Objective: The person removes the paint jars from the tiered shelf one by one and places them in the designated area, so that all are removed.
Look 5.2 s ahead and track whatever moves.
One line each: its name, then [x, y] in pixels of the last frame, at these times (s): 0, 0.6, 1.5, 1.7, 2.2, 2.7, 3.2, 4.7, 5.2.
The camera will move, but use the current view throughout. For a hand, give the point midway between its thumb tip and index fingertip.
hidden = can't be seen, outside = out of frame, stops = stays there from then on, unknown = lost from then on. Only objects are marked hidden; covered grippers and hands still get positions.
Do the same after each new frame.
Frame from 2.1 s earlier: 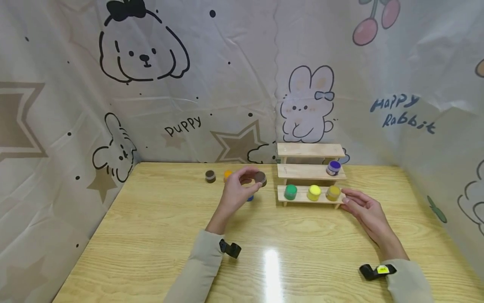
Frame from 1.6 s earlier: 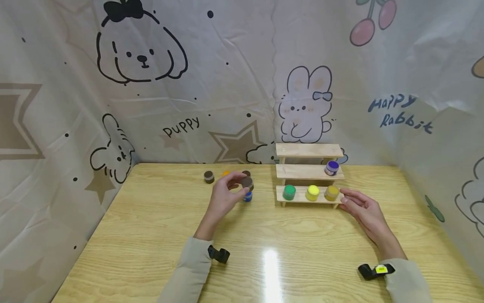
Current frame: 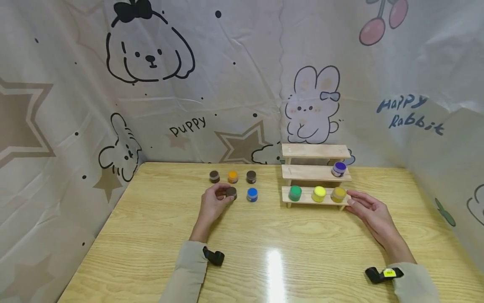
purple paint jar: [339, 169] [339, 169] [339, 169] [339, 169] [339, 169] [339, 169] [339, 169] [314, 166] [292, 170]
left hand: [232, 191] [232, 184] [260, 182] [273, 181] [305, 177] [322, 169] [333, 167] [313, 165] [291, 169]

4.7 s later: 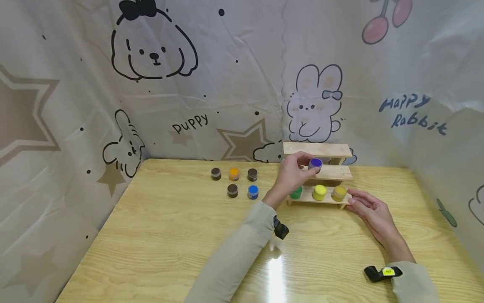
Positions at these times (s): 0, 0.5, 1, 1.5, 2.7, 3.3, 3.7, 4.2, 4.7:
purple paint jar: [315, 165] [293, 168] [262, 173] [230, 179] [212, 191] stops
left hand: [314, 164] [292, 167] [263, 171] [231, 177] [212, 188] [214, 184] [228, 182] [256, 181] [275, 185]

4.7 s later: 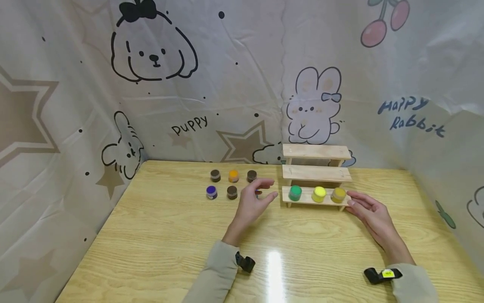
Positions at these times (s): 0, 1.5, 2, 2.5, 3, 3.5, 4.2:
green paint jar: [295, 193] [293, 198] [279, 202] [261, 208] [251, 211] stops
left hand: [274, 187] [293, 194] [280, 200] [262, 205] [252, 207] [253, 208] [259, 200]

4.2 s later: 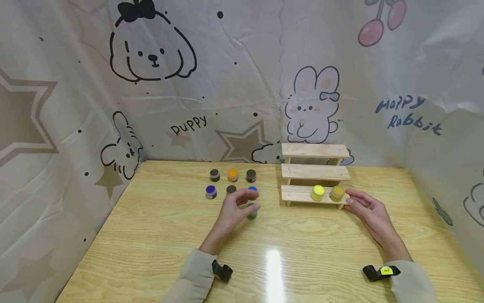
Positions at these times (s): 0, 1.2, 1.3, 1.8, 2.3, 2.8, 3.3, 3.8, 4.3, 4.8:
bright yellow paint jar: [318, 193] [318, 193] [318, 193] [319, 192] [318, 193] [313, 194] [299, 197] [278, 199] [254, 202] [238, 206]
left hand: [258, 199] [307, 189] [309, 189] [315, 189] [317, 190] [311, 192] [298, 195] [278, 197] [255, 200] [238, 204]

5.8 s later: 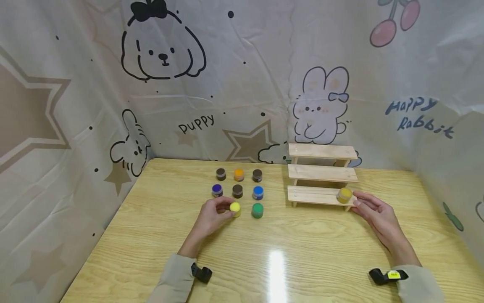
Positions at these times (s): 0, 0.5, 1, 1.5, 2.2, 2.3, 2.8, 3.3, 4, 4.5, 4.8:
ochre paint jar: [344, 195] [344, 195] [344, 195] [344, 195] [344, 195] [344, 195] [344, 195] [346, 195] [343, 195] [337, 194] [327, 194]
left hand: [235, 206] [235, 205] [244, 197] [276, 196] [314, 193] [317, 192] [335, 191] [343, 191] [340, 193] [335, 193] [325, 191]

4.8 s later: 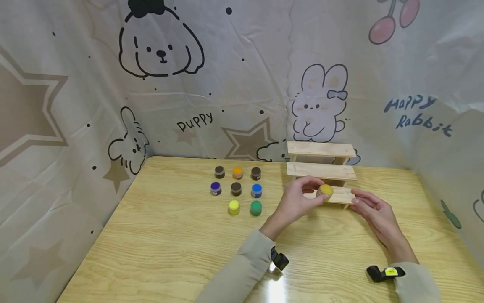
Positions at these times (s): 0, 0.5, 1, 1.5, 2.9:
ochre paint jar: [325, 192] [304, 192] [275, 194] [252, 197] [211, 205]
left hand: [323, 189] [302, 190] [275, 193] [252, 194] [211, 202]

